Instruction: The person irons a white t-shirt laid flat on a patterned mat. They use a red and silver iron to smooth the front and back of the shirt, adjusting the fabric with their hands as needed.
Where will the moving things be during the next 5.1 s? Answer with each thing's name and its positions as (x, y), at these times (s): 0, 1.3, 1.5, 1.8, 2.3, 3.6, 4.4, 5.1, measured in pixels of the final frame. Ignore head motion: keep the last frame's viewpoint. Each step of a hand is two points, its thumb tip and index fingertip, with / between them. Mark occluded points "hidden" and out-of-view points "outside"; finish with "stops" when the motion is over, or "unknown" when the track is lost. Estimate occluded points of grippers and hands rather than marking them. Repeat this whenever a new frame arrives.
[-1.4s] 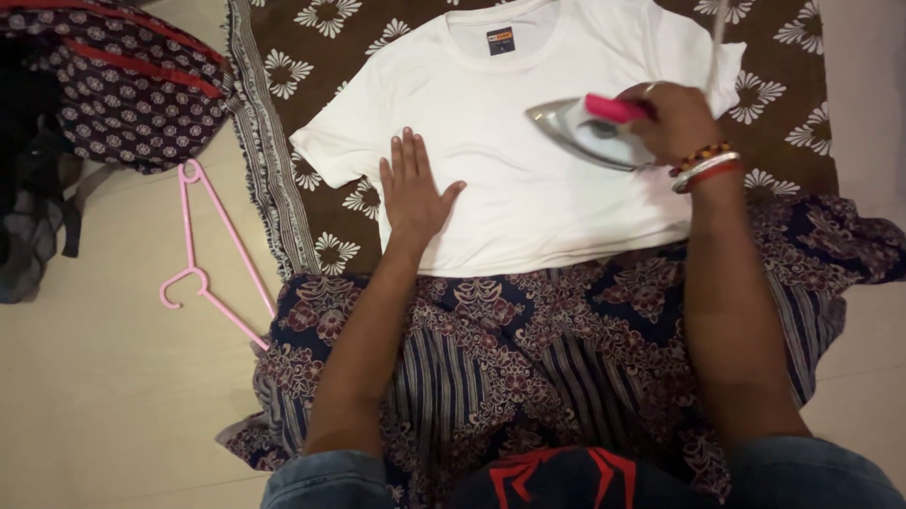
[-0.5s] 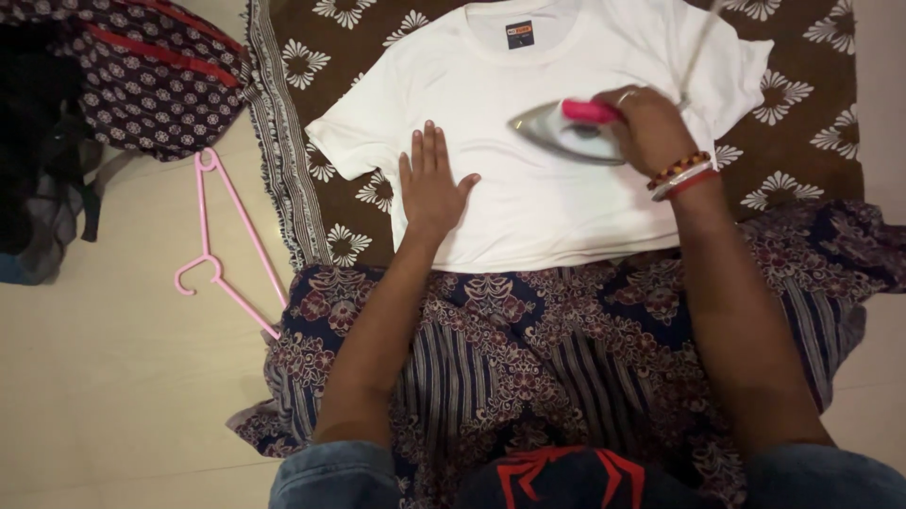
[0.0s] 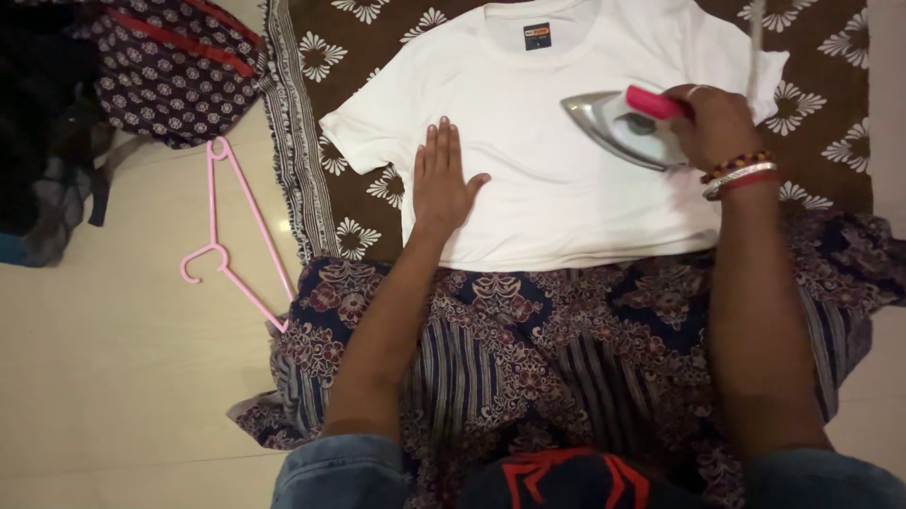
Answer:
red and silver iron: (633, 124) (563, 144) (584, 149) (604, 117) (614, 143) (632, 100) (641, 81) (640, 93)
left hand: (490, 175)/(450, 125) (491, 180)/(454, 127) (490, 178)/(451, 127) (490, 179)/(450, 127) (478, 171)/(451, 127) (466, 173)/(450, 127) stops
right hand: (669, 121)/(664, 96) (574, 148)/(576, 122) (599, 157)/(596, 132) (614, 111)/(624, 85) (629, 153)/(629, 124) (645, 90)/(666, 87) (650, 76)/(667, 61) (646, 86)/(661, 71)

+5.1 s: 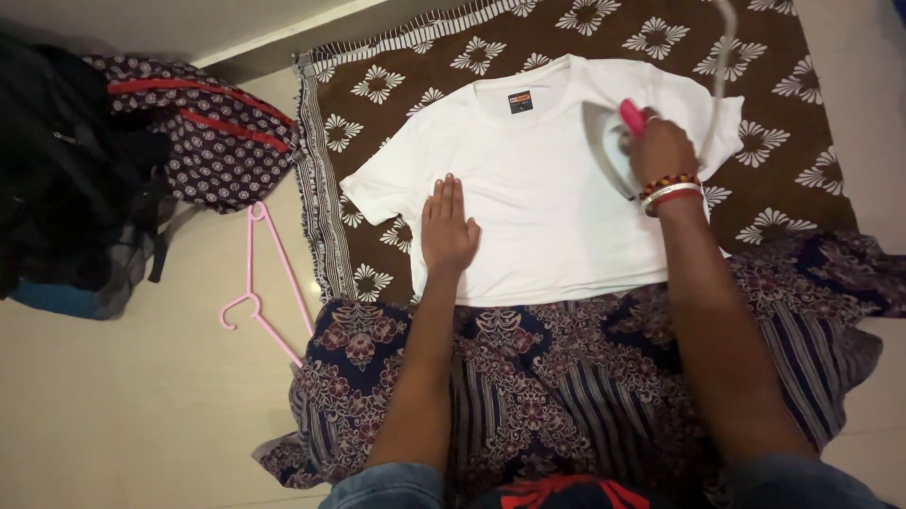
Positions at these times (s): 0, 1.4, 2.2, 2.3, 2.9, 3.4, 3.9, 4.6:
red and silver iron: (619, 146) (546, 187) (532, 195) (558, 175) (529, 190) (598, 150) (567, 163) (523, 193)
right hand: (622, 140)/(635, 126) (540, 180)/(555, 166) (526, 187)/(541, 172) (552, 165)/(571, 155) (523, 185)/(542, 171) (589, 139)/(614, 132) (564, 151)/(589, 145) (520, 186)/(536, 172)

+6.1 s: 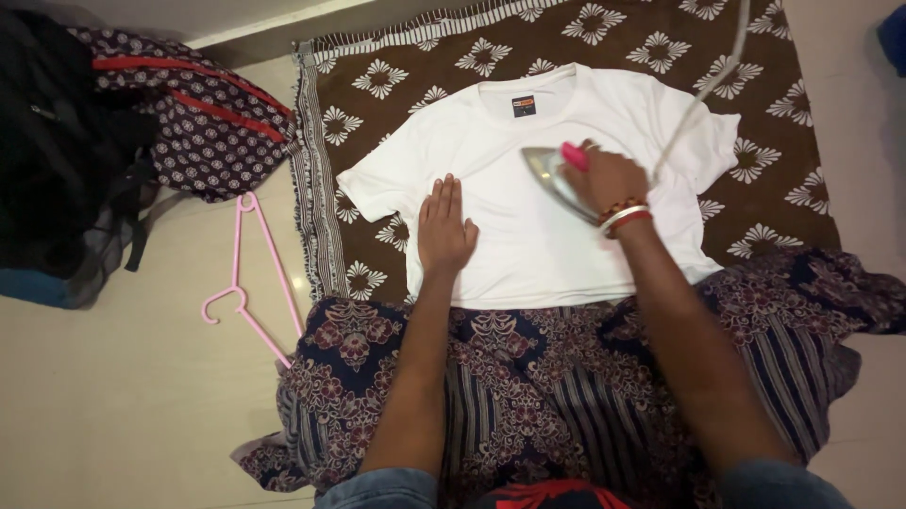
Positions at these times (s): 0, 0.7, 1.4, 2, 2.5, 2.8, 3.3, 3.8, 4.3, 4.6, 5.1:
red and silver iron: (566, 178) (603, 160) (569, 169) (525, 198) (604, 166) (553, 219) (611, 255) (593, 275) (583, 262) (592, 246) (570, 256)
left hand: (467, 220)/(453, 180) (466, 221)/(452, 180) (467, 221)/(453, 181) (468, 221)/(454, 181) (467, 222)/(453, 181) (469, 223)/(455, 183) (471, 227)/(453, 187) (466, 308)/(456, 301) (480, 257)/(461, 213) (481, 260)/(456, 213) (478, 263)/(452, 213)
right hand: (561, 169)/(584, 160) (597, 147)/(625, 145) (569, 159)/(593, 154) (522, 191)/(543, 181) (599, 153)/(626, 150) (545, 216)/(569, 208) (603, 254)/(630, 243) (583, 271)/(607, 251) (570, 260)/(601, 257) (578, 248)/(608, 245) (557, 258)/(584, 251)

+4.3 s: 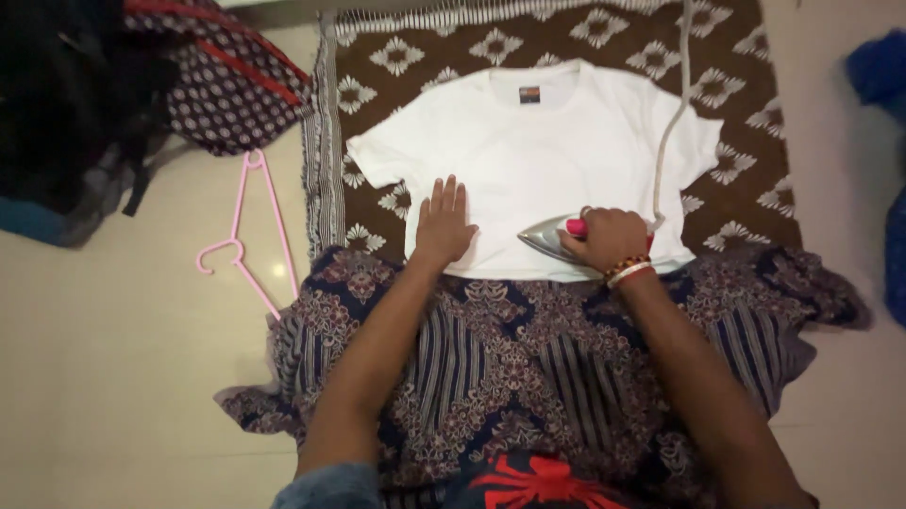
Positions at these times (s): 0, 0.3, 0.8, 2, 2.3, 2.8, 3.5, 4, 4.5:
red and silver iron: (572, 236) (582, 222) (561, 231) (575, 223) (575, 211) (560, 221) (581, 207) (599, 179) (575, 175)
left hand: (475, 228)/(461, 183) (475, 231)/(455, 185) (472, 234)/(451, 184) (472, 256)/(456, 185) (469, 261)/(456, 184) (469, 258)/(457, 182) (485, 238)/(460, 173) (482, 246)/(464, 177) (487, 239)/(465, 173)
right hand: (561, 233)/(588, 233) (569, 222)/(596, 223) (549, 230)/(574, 228) (563, 222)/(577, 216) (564, 209)/(577, 205) (546, 220)/(562, 213) (573, 208)/(587, 194) (593, 180)/(618, 161) (602, 166)/(598, 154)

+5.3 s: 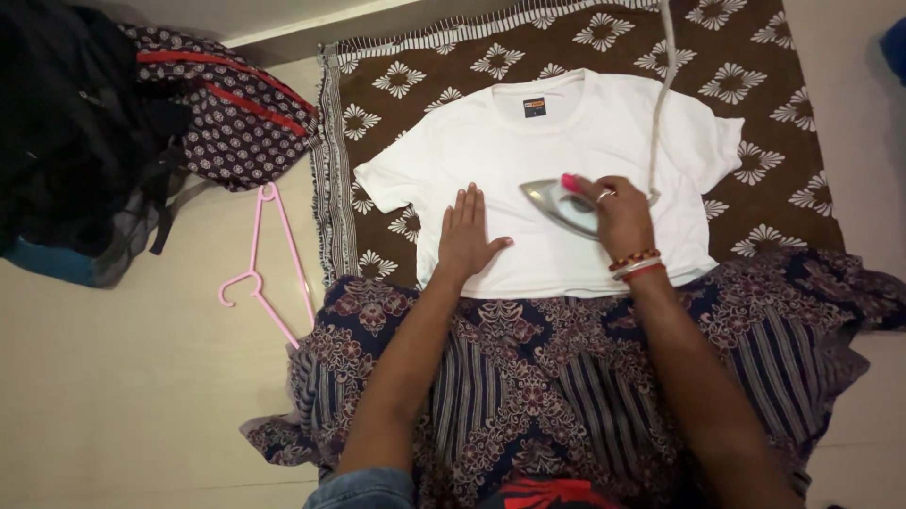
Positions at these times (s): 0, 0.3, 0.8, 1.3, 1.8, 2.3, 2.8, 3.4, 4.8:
red and silver iron: (572, 204) (638, 185) (572, 200) (602, 187) (602, 180) (569, 196) (693, 186) (791, 180) (781, 186)
white t-shirt: (551, 189) (551, 189) (551, 189) (551, 189) (551, 189) (551, 189) (551, 189) (551, 189) (488, 27)
left hand: (512, 240)/(475, 189) (513, 243)/(476, 189) (511, 247)/(475, 188) (512, 248)/(476, 188) (512, 251)/(472, 187) (510, 251)/(473, 183) (469, 217)/(426, 177) (440, 202)/(419, 177) unknown
right hand: (589, 193)/(578, 181) (661, 183)/(654, 154) (593, 187)/(584, 174) (614, 168)/(619, 165) (617, 159)/(624, 169) (580, 179)/(590, 183) (723, 188)/(741, 172) (788, 136)/(789, 143) outside

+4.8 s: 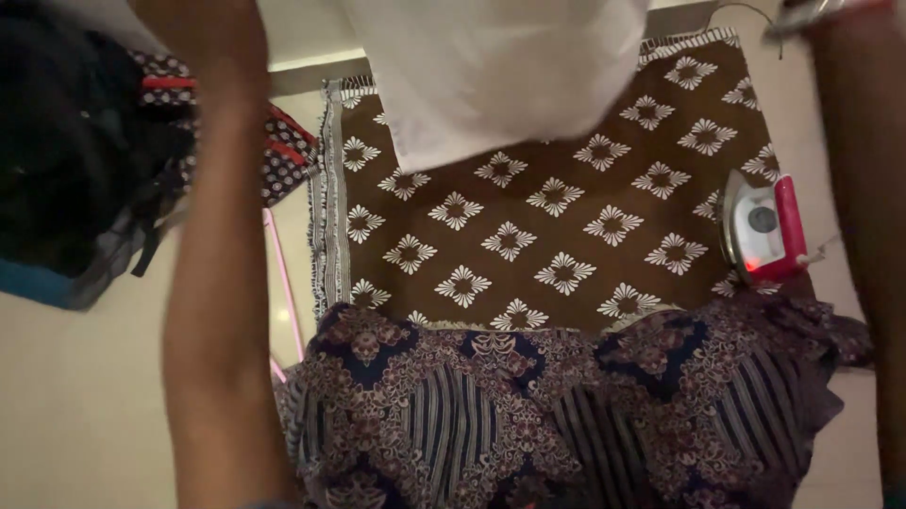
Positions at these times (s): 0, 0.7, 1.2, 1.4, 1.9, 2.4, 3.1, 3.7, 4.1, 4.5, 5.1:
red and silver iron: (762, 229) (762, 229) (762, 229) (762, 229) (782, 226) (780, 213) (568, 241) (539, 246) (623, 225) (541, 248) (614, 213)
white t-shirt: (498, 68) (538, 162) (534, 201) (536, 204) (542, 214) (528, 208) (535, 202) stops
right hand: (729, 39)/(732, 3) (659, 238)/(652, 222) (682, 282)/(673, 273) (691, 284)/(688, 282) (784, 234)/(792, 220) (793, 206)/(816, 178) (568, 226)/(572, 238) (537, 244)/(532, 229) (614, 220)/(617, 202) (535, 248)/(535, 238) (614, 204)/(617, 181)

